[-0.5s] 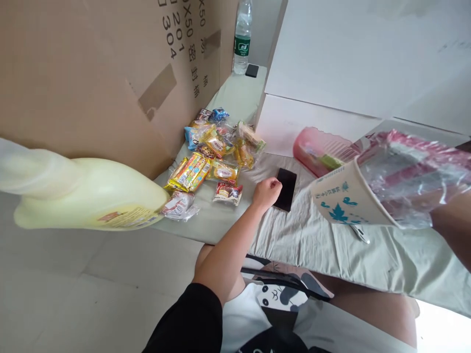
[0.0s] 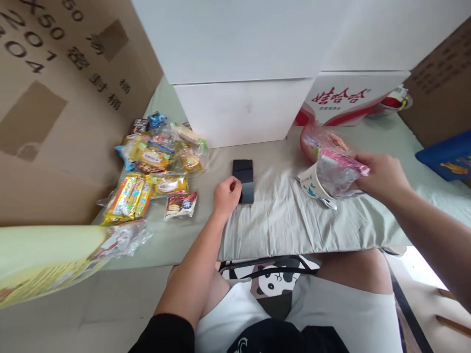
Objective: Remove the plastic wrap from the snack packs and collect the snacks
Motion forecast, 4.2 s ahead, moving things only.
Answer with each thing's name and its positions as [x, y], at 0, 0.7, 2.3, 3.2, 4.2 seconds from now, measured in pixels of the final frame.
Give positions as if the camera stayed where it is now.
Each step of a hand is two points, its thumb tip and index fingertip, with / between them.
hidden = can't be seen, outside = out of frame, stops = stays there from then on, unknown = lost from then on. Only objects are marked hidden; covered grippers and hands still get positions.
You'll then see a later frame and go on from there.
white paper bowl with teal print: [315, 182] [294, 176] [274, 160] [264, 162] [264, 162]
pink wafer pack with white sachet: [341, 169] [291, 169] [209, 171] [204, 171] [204, 171]
red snack in clear plastic wrap: hidden [337, 148] [337, 148] [348, 137] [339, 141]
left hand: [239, 182]/[240, 189] [239, 178]/[241, 186] [193, 177]/[180, 164] [259, 197]/[266, 191] [257, 196]/[264, 192]
right hand: [346, 171]/[339, 165] [307, 168]/[300, 168] [286, 160]/[287, 154] [333, 143]/[357, 136] [320, 156]/[347, 145]

